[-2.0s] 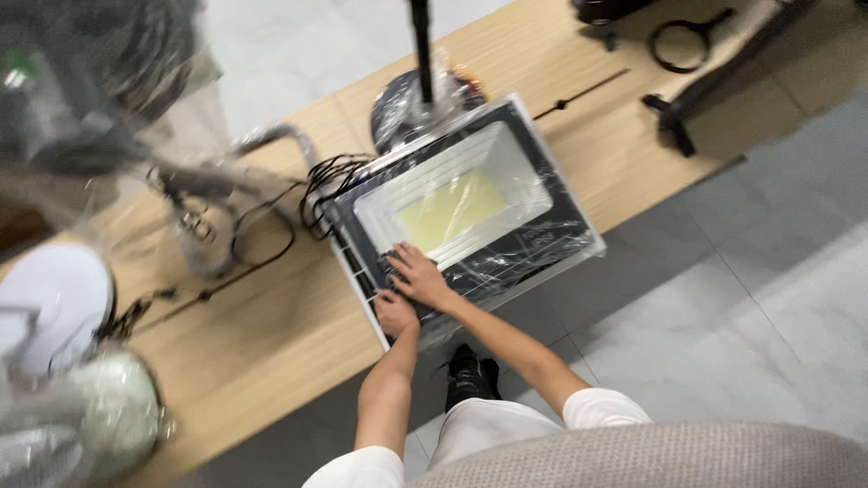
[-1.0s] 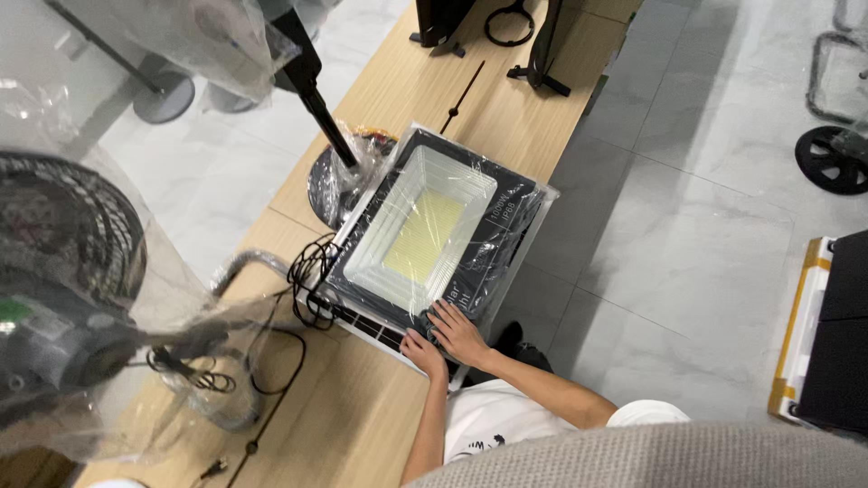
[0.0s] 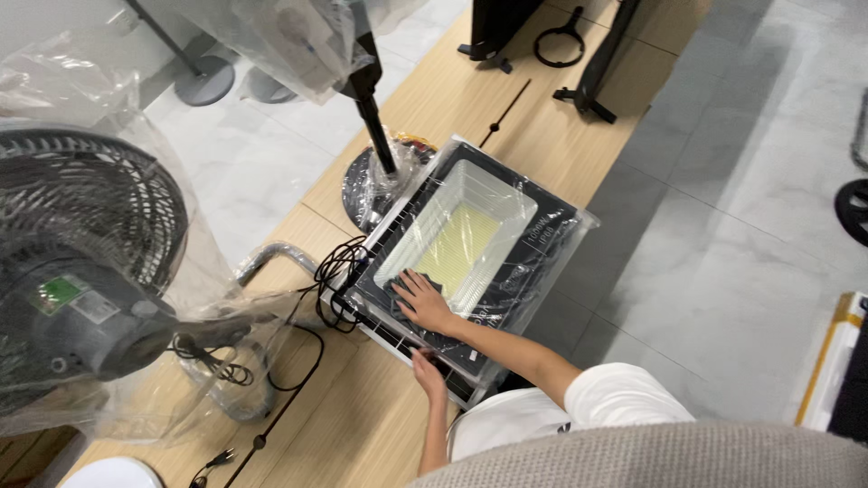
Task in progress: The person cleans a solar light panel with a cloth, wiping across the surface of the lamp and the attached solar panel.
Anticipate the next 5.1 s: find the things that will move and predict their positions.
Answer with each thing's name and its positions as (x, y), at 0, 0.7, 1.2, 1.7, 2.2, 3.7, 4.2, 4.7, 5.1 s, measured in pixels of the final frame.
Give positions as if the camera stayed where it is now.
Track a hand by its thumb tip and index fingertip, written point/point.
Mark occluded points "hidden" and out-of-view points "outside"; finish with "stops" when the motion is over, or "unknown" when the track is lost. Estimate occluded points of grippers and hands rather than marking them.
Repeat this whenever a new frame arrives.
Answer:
dark gray cloth: (414, 293) (470, 317) (428, 270) (407, 237) (457, 299) (449, 267) (497, 307) (452, 255) (418, 219)
left hand: (411, 342)/(430, 345) (427, 301)/(414, 289) (430, 304)/(418, 291) (429, 303)/(418, 291) (423, 304)/(412, 293) (440, 312)/(423, 296) (454, 298)/(434, 282) (462, 299)/(442, 283) (463, 299)/(444, 282)
right hand: (398, 303)/(393, 282) (464, 333)/(468, 310) (422, 272)/(419, 251) (397, 243)/(395, 221) (454, 310)/(457, 286) (445, 270)/(449, 247) (486, 310)/(495, 288) (446, 256)/(448, 235) (407, 213)/(407, 190)

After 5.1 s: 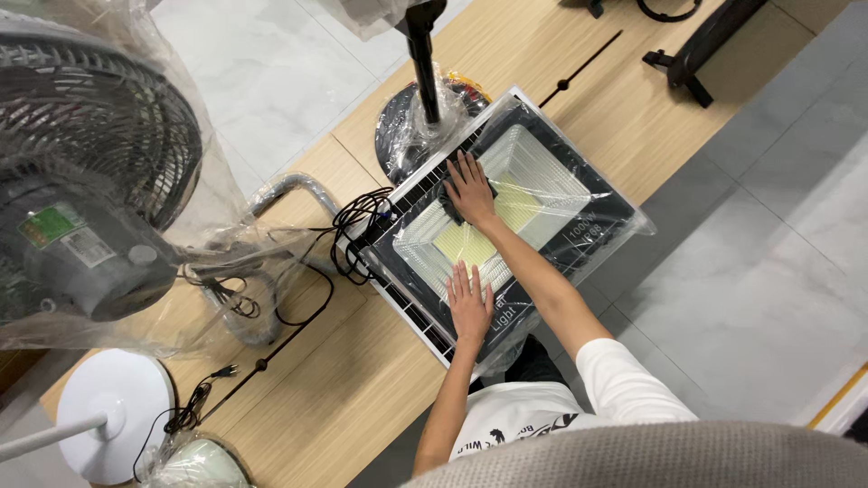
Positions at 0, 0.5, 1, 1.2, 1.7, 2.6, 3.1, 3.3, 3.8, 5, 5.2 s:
dark gray cloth: (456, 194) (511, 242) (538, 261) (498, 239) (473, 176) (585, 207) (539, 245) (511, 267) (537, 237) (523, 169) (548, 206)
left hand: (489, 287)/(472, 266) (482, 287)/(469, 269) (501, 268)/(486, 250) (501, 277)/(486, 257) (499, 263)/(483, 241) stops
right hand: (445, 186)/(449, 161) (504, 248)/(517, 224) (535, 261)/(544, 246) (503, 237)/(507, 218) (461, 171)/(466, 145) (584, 195)/(606, 180) (536, 243)/(553, 226) (508, 270)/(522, 249) (534, 232)/(551, 217) (518, 163)/(530, 140) (543, 202)/(559, 180)

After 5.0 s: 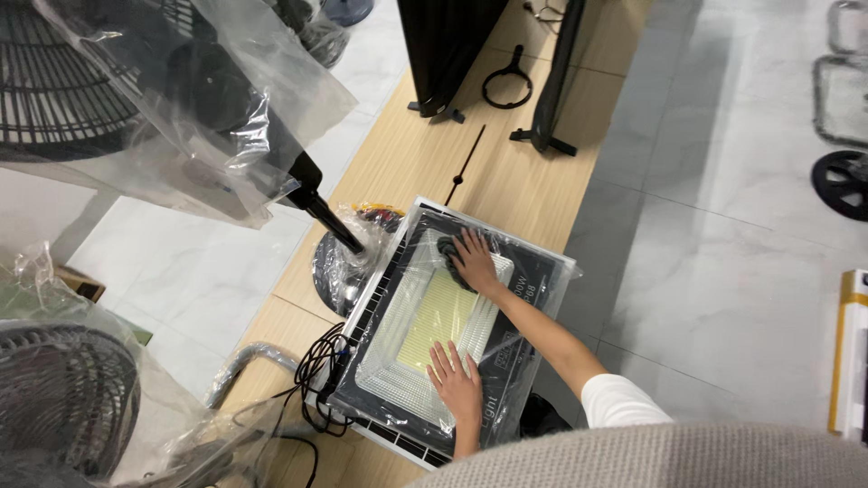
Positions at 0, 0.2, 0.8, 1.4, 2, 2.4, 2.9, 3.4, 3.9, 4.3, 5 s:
dark gray cloth: (454, 258) (490, 283) (501, 290) (495, 286) (498, 284) (441, 244) (457, 255) (508, 276) (424, 231) (437, 227) (506, 255)
left hand: (467, 357)/(448, 341) (464, 356)/(445, 342) (457, 347)/(449, 341) (498, 305)/(482, 293) (496, 301)/(479, 289) (497, 302)/(480, 289) (495, 302)/(477, 289) (473, 290)/(457, 287) (470, 291)/(448, 286) (467, 291)/(446, 287) (459, 293)/(440, 289)
right hand: (448, 255)/(450, 232) (484, 280)/(489, 256) (501, 295)/(504, 271) (499, 302)/(486, 281) (499, 295)/(488, 273) (435, 251)/(426, 230) (458, 259)/(449, 238) (517, 287)/(505, 265) (414, 228)/(405, 212) (435, 231)/(426, 213) (515, 268)/(507, 248)

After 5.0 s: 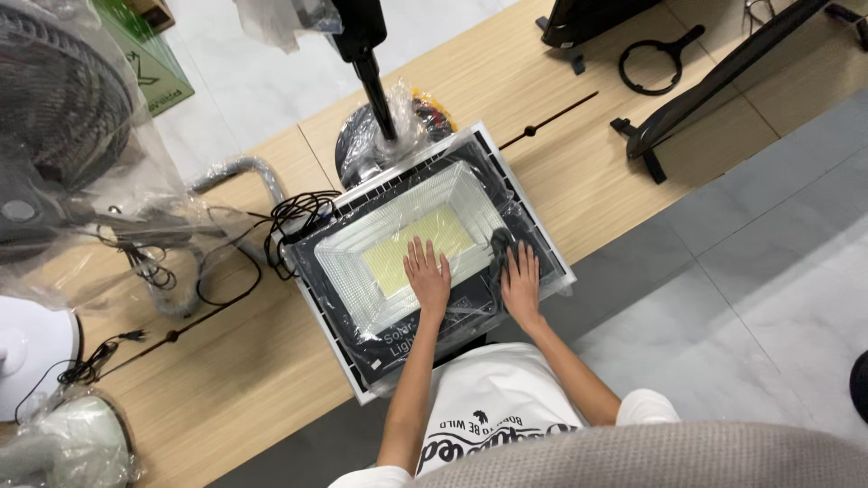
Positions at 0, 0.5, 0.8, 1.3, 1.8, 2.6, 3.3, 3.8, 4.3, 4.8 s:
dark gray cloth: (505, 253) (458, 172) (471, 162) (504, 253) (451, 192) (471, 258) (419, 184) (460, 255) (456, 226) (468, 255)
left hand: (441, 256)/(427, 241) (442, 254)/(428, 241) (442, 254)/(428, 241) (440, 254)/(427, 240) (443, 249)/(429, 235) (410, 243)/(400, 233) (415, 236)/(403, 224) stops
right hand: (503, 270)/(510, 248) (454, 170)/(458, 147) (470, 161)/(480, 137) (507, 283)/(516, 261) (441, 191)/(444, 163) (482, 296)/(474, 274) (410, 180)/(407, 160) (473, 274)/(471, 263) (432, 200)/(431, 189) (452, 266)/(453, 235)

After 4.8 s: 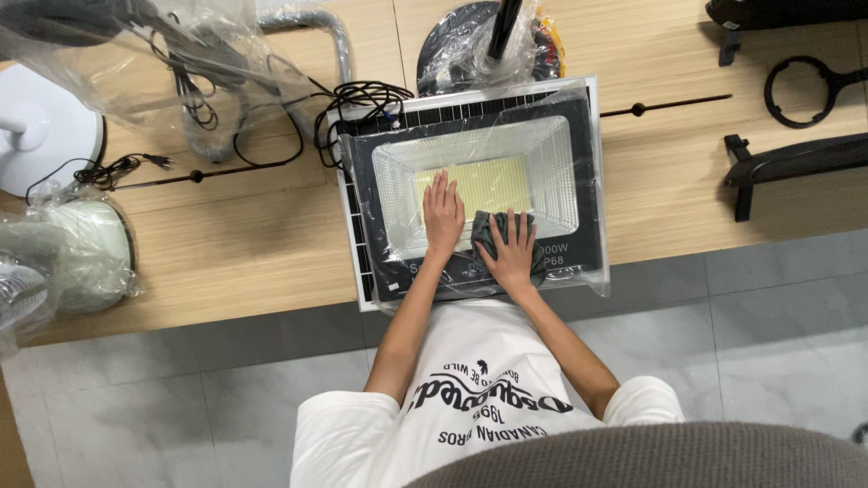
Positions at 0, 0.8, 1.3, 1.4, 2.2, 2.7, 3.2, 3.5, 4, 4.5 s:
dark gray cloth: (499, 239) (511, 137) (499, 223) (494, 220) (534, 99) (480, 122) (412, 129) (560, 108) (489, 148) (419, 166)
left hand: (457, 195)/(453, 180) (453, 190)/(450, 176) (431, 191)/(425, 172) (402, 200)/(388, 182) (396, 212)/(375, 197) (394, 217)/(372, 201) (395, 214)/(371, 201) (393, 218)/(369, 204) stops
right hand: (478, 241)/(493, 212) (508, 132)/(527, 118) (480, 238)/(492, 211) (478, 240)/(480, 209) (527, 104)/(530, 78) (473, 140)/(468, 106) (417, 150)/(401, 113) (548, 119)/(556, 88) (482, 147)/(479, 130) (428, 181)/(409, 154)

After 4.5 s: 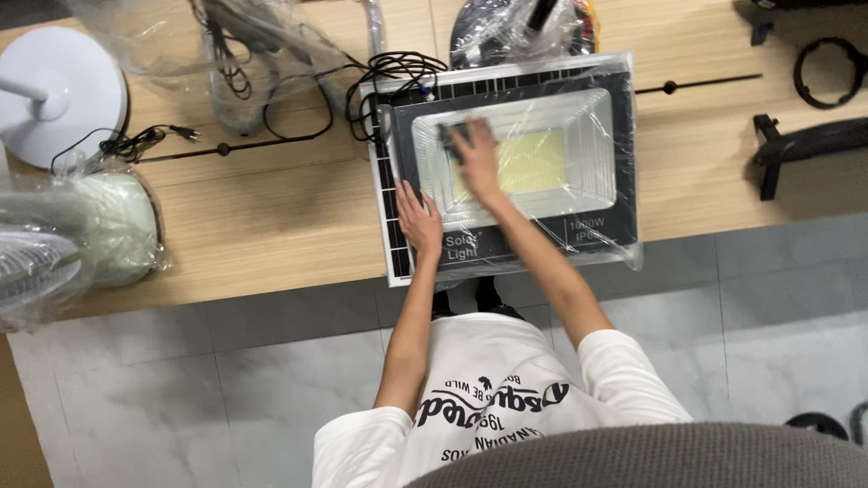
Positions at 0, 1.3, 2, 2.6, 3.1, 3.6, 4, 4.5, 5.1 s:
dark gray cloth: (458, 140) (494, 154) (537, 186) (442, 197) (614, 217) (442, 234) (455, 228) (600, 210) (434, 247)
left hand: (425, 193)/(403, 179) (419, 220)/(412, 216) (406, 219)/(409, 219) (406, 224)/(406, 220) (391, 228)/(397, 235) (390, 232)/(399, 227) (411, 246)/(405, 234) (399, 243)/(396, 233) (412, 238)/(403, 224)
right hand: (466, 156)/(450, 126) (484, 161)/(480, 140) (523, 196)/(541, 170) (448, 214)/(434, 185) (602, 214)/(621, 196) (439, 244)/(437, 218) (459, 249)/(446, 219) (592, 222)/(604, 196) (435, 266)/(424, 238)

